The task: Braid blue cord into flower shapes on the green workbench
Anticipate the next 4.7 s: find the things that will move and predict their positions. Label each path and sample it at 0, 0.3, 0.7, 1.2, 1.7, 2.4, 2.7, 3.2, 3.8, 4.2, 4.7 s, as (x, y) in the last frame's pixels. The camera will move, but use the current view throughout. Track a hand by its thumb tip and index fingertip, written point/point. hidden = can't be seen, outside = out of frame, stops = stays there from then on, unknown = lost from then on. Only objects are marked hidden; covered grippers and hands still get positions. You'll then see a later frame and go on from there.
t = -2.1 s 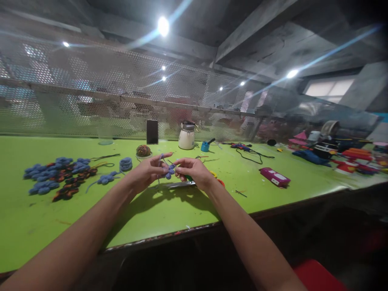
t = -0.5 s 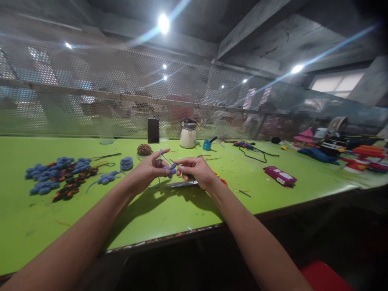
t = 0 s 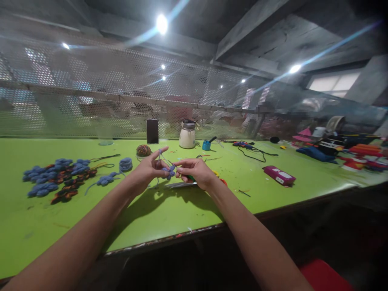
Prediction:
left hand: (172, 174)/(168, 148) (172, 175)/(174, 155) (172, 176)/(171, 149) (172, 172)/(173, 144) (174, 167)/(166, 142) (171, 174)/(167, 148) (173, 174)/(166, 141) (169, 170)/(164, 149) (163, 158)/(167, 148) (168, 169)/(167, 148) (168, 168)/(166, 147)

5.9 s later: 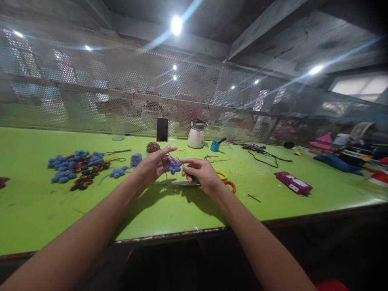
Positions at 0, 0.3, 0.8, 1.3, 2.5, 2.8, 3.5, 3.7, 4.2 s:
left hand: (171, 147)/(177, 148) (174, 151)/(177, 148) (178, 166)/(176, 147) (179, 169)/(176, 148) (177, 165)/(178, 151) (178, 166)/(179, 153) (178, 171)/(182, 160) (178, 172)/(182, 160) (180, 163)/(177, 148)
right hand: (182, 168)/(180, 162) (182, 168)/(179, 162) (182, 169)/(178, 162) (183, 170)/(178, 161) (185, 168)/(181, 160) (186, 172)/(180, 166) (191, 178)/(177, 171) (190, 178)/(177, 171) (184, 168)/(180, 162)

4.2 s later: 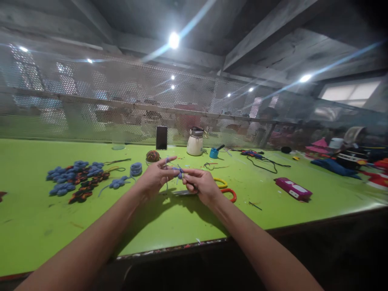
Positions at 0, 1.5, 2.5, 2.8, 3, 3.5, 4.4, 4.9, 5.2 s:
green-handled crochet hook: (190, 183) (191, 183) (193, 183) (192, 175) (190, 172) (190, 172) (192, 175) (192, 183) (193, 180)
left hand: (181, 172)/(177, 156) (179, 176)/(177, 155) (184, 170)/(173, 151) (180, 170)/(174, 151) (179, 170)/(173, 150) (179, 170)/(174, 150) (180, 173)/(181, 157) (183, 177)/(182, 159) (183, 174)/(192, 160)

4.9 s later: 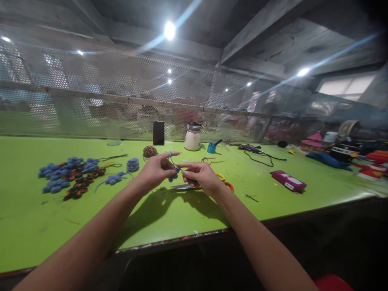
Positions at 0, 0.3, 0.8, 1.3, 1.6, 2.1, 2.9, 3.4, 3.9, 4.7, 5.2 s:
blue yarn flower: (174, 174) (175, 172) (176, 169) (173, 170) (172, 170) (171, 172) (171, 172) (172, 174) (172, 170) stops
green-handled crochet hook: (189, 177) (190, 175) (190, 174) (190, 175) (190, 173) (191, 172) (191, 173) (191, 175) (187, 171) stops
left hand: (180, 172)/(179, 154) (180, 169)/(189, 155) (177, 168)/(178, 157) (175, 169)/(178, 156) (174, 168)/(178, 157) (174, 169)/(178, 160) (173, 171)/(178, 161) (175, 172)/(179, 162) (176, 167)/(184, 161) (173, 164)/(174, 153) (172, 167)/(172, 159)

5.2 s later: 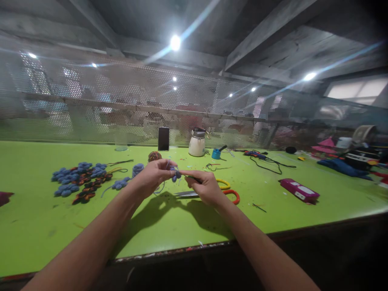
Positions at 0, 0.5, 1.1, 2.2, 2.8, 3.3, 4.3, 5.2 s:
blue yarn flower: (176, 175) (177, 176) (180, 175) (186, 178) (178, 189) (180, 185) (181, 175) (179, 169)
green-handled crochet hook: (193, 178) (192, 178) (196, 174) (200, 175) (194, 187) (195, 185) (196, 185) (194, 182)
left hand: (177, 174)/(177, 166) (182, 174)/(178, 154) (164, 165)/(164, 159) (165, 157)/(161, 174) (181, 175)/(181, 180) (177, 173)/(183, 167) (187, 176)/(186, 163) (186, 171)/(186, 159)
right hand: (187, 180)/(179, 172) (186, 180)/(180, 169) (194, 179)/(187, 168) (200, 181)/(193, 172) (195, 193)/(185, 187) (197, 189)/(187, 184) (188, 178)/(182, 171) (188, 174)/(185, 168)

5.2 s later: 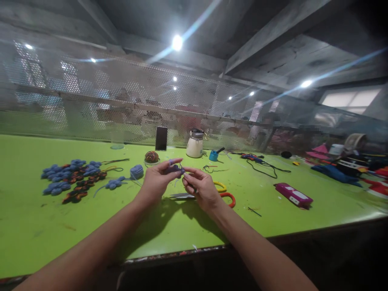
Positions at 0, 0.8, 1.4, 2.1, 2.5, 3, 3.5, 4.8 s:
blue yarn flower: (176, 171) (178, 172) (177, 175) (177, 178) (176, 180) (177, 181) (180, 174) (176, 175)
green-handled crochet hook: (190, 184) (191, 181) (190, 182) (191, 189) (191, 188) (190, 188) (195, 177) (192, 175)
left hand: (183, 173)/(183, 161) (180, 171)/(180, 161) (177, 170)/(176, 165) (180, 178)/(174, 147) (180, 177)/(174, 154) (180, 182)/(180, 152) (181, 172)/(176, 151) (179, 170)/(178, 152)
right hand: (185, 176)/(182, 169) (186, 176)/(182, 167) (183, 178)/(179, 171) (183, 180)/(179, 173) (183, 179)/(179, 173) (181, 182)/(178, 178) (189, 176)/(185, 169) (192, 179)/(188, 174)

